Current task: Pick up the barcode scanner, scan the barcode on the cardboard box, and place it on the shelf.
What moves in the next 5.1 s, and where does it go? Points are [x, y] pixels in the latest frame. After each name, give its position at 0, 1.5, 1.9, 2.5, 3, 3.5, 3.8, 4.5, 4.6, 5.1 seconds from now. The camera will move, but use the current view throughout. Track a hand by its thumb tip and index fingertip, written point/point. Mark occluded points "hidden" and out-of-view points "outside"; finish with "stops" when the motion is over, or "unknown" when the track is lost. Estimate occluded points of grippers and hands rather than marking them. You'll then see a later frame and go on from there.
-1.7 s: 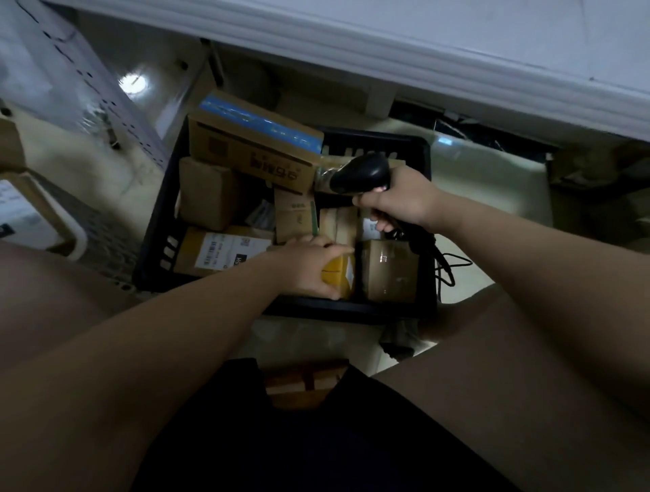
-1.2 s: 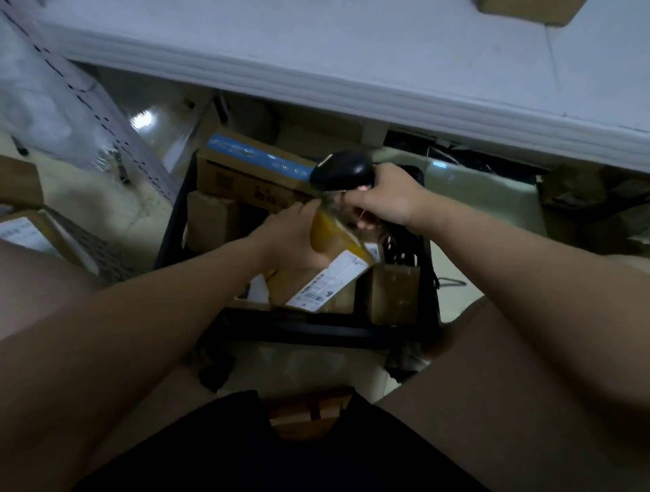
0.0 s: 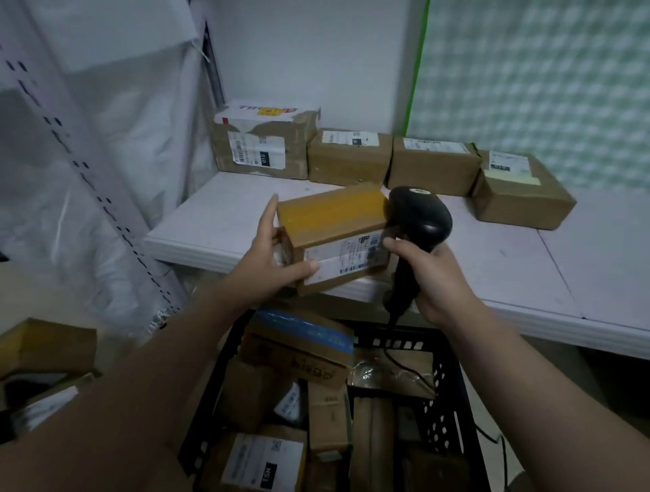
black barcode scanner: [414, 238] [388, 248] [393, 242] [434, 227] [550, 236] [542, 243] [539, 239] [458, 343] [456, 378] [534, 443]
cardboard box with yellow tape: [335, 236] [308, 206] [336, 212] [392, 216] [429, 193] [449, 185] stops
small brown box with red-marked, scribbled label: [439, 473] [439, 473] [439, 473] [439, 473] [439, 473] [439, 473] [439, 473] [439, 473] [439, 473] outside
left hand: [320, 264]/[279, 194] [323, 248]/[280, 235] [342, 240]/[308, 212] [361, 223]/[374, 193] [440, 207]/[431, 184] [478, 195]/[477, 173] [478, 192]/[478, 171] [368, 343]/[358, 317] [370, 372]/[359, 345] [475, 479]/[445, 437]
right hand: [385, 239]/[385, 229] [360, 254]/[362, 258] [361, 240]/[383, 222] [403, 219]/[410, 222] [524, 218]/[525, 228] [515, 226]/[512, 234] [510, 225]/[512, 232] [431, 351]/[439, 360] [431, 389]/[438, 394] [501, 438]/[510, 444]

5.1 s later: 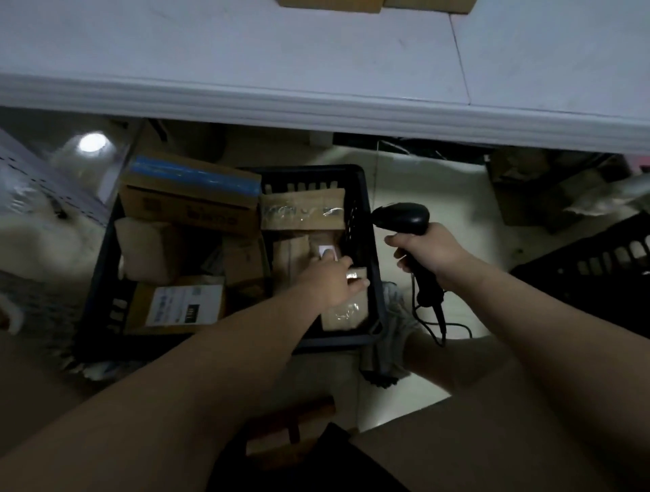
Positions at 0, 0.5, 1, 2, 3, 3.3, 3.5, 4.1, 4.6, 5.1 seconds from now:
black barcode scanner: [411, 238] [391, 237] [285, 118] outside outside outside outside [277, 17] [302, 6] [300, 10]
small brown box with red-marked, scribbled label: [345, 302] [323, 301] [224, 175] [181, 5] outside outside outside [174, 4] outside outside
left hand: [367, 279]/[348, 256] [343, 278]/[314, 257] [181, 152]/[178, 145] outside outside outside outside outside outside outside
right hand: [386, 240]/[392, 244] [368, 242]/[374, 243] [252, 131]/[264, 135] outside [229, 5]/[244, 23] [240, 7]/[250, 22] [241, 10]/[250, 21] outside/[247, 16] outside outside/[267, 2]

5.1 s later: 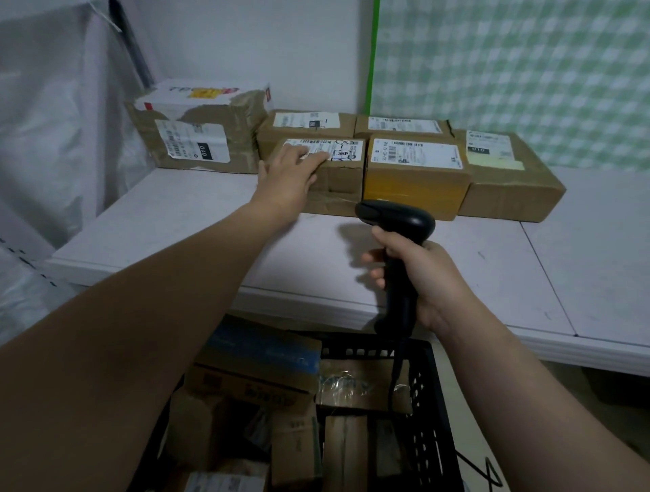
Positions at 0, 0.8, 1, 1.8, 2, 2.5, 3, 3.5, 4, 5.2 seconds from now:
black barcode scanner: [399, 254] [322, 406] [336, 397] [317, 370] [367, 336] [388, 318] [433, 302] [426, 298] [398, 330] [379, 284]
long printed cardboard box with blue tape: [256, 363] [256, 363] [255, 365] [235, 382] [248, 365] [298, 314] [283, 242] [279, 264] [318, 195] [260, 207]
left hand: [307, 172]/[321, 153] [234, 460]/[247, 395] [251, 420]/[271, 368] [231, 439]/[243, 370] [247, 428]/[223, 335] [244, 308]/[211, 263] [247, 266]/[205, 242] [182, 263]/[173, 261] [260, 284]/[264, 280] [244, 317]/[240, 294]
right hand: [370, 231]/[368, 244] [290, 415]/[297, 420] [306, 401]/[309, 406] [283, 373]/[291, 387] [330, 332]/[336, 344] [329, 345]/[332, 308] [369, 304]/[376, 280] [376, 297]/[380, 283] [325, 324]/[337, 295] [331, 292]/[336, 282]

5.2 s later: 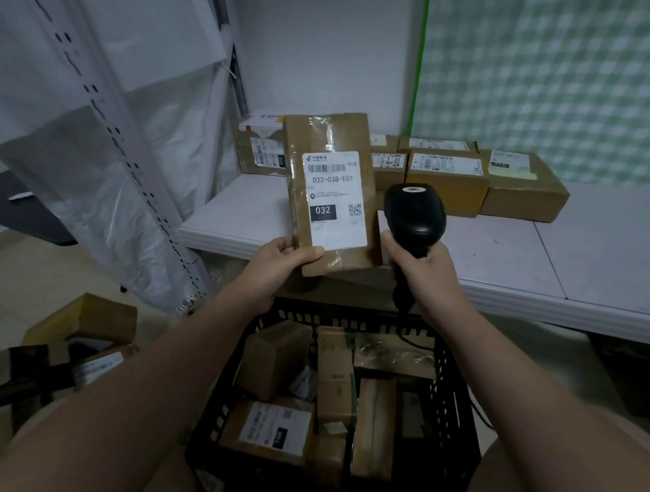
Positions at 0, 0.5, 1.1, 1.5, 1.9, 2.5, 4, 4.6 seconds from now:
black barcode scanner: [412, 233] [412, 238] [410, 244] [395, 245] [368, 246] [377, 228] [356, 346] [327, 324]
long printed cardboard box with blue tape: [332, 193] [322, 189] [320, 187] [323, 228] [294, 220] [266, 199] [286, 177] [286, 177]
brown cardboard box labelled 122: [273, 358] [273, 358] [273, 358] [273, 358] [273, 358] [273, 358] [270, 355] [271, 338]
left hand: [324, 253]/[317, 246] [329, 243]/[312, 232] [331, 241]/[315, 232] [331, 253]/[329, 264] [316, 233]/[265, 213] [270, 204]/[264, 195] [273, 358]/[257, 326] [275, 335]/[247, 300]
right hand: [382, 235]/[384, 234] [384, 242]/[385, 251] [383, 249]/[385, 256] [372, 245]/[368, 251] [347, 239]/[346, 236] [357, 219]/[353, 228] [334, 347]/[341, 348] [305, 326]/[312, 318]

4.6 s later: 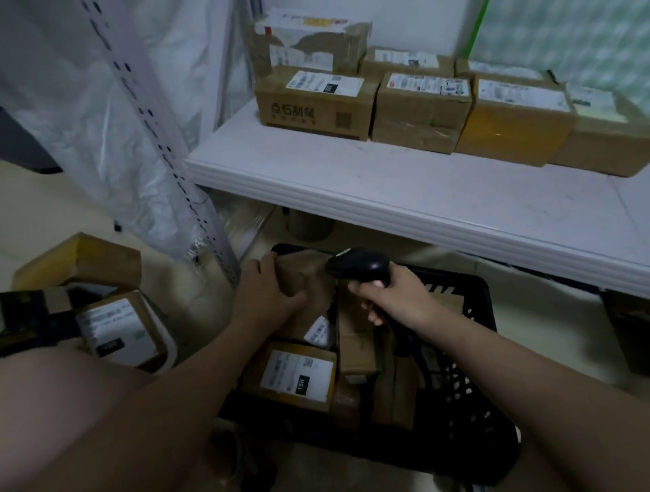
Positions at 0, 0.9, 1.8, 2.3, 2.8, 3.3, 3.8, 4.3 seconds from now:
black barcode scanner: [372, 282] [529, 102] [446, 50] [451, 65] [428, 67] [413, 78] [516, 62] [555, 97]
small brown box with red-marked, scribbled label: [421, 112] [421, 112] [421, 112] [421, 112] [421, 112] [421, 112] [383, 102] [370, 103]
long printed cardboard box with blue tape: [316, 101] [316, 101] [316, 97] [293, 95] [275, 93] [286, 98] [275, 95] [275, 95]
brown cardboard box labelled 122: [300, 292] [415, 165] [393, 139] stops
left hand: [306, 289]/[272, 249] [366, 201]/[402, 111] [350, 94]/[368, 86] [355, 86]/[355, 92] [320, 95]/[305, 63] [304, 103]/[303, 82] [409, 58]/[405, 51] [416, 91]/[409, 88]
right hand: [347, 283]/[353, 274] [492, 85]/[494, 85] [419, 29]/[428, 49] [424, 40]/[427, 72] [404, 48]/[411, 75] [390, 64]/[399, 85] [496, 35]/[496, 54] [540, 74]/[530, 104]

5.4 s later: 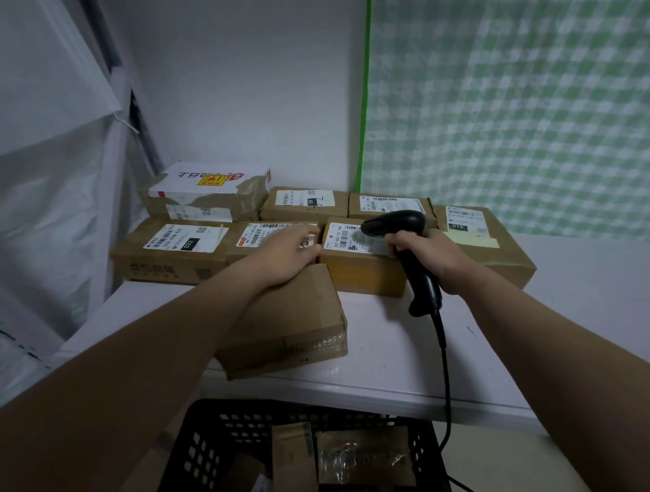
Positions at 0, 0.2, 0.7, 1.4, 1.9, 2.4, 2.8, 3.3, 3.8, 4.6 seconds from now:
black barcode scanner: [408, 250] [397, 245] [392, 272] [414, 366] [407, 396] [421, 422] [422, 430] [414, 424] [408, 392] [366, 154]
brown cardboard box labelled 122: [284, 321] [284, 321] [280, 322] [296, 358] [314, 373] [318, 379] [310, 381] [300, 384] [290, 387] [300, 157]
left hand: [321, 243]/[320, 226] [271, 256]/[275, 231] [262, 283]/[238, 256] [216, 327]/[233, 330] [263, 296]/[266, 282] [274, 282]/[282, 273] [259, 281]/[272, 306] [249, 283]/[272, 300] [212, 328]/[227, 328] [269, 161]/[266, 146]
right hand: [385, 237]/[390, 253] [376, 234]/[382, 248] [360, 262]/[369, 275] [392, 352]/[386, 336] [369, 384]/[362, 373] [387, 445]/[400, 463] [382, 444]/[402, 476] [375, 447]/[389, 458] [379, 380]/[367, 367] [342, 133]/[351, 152]

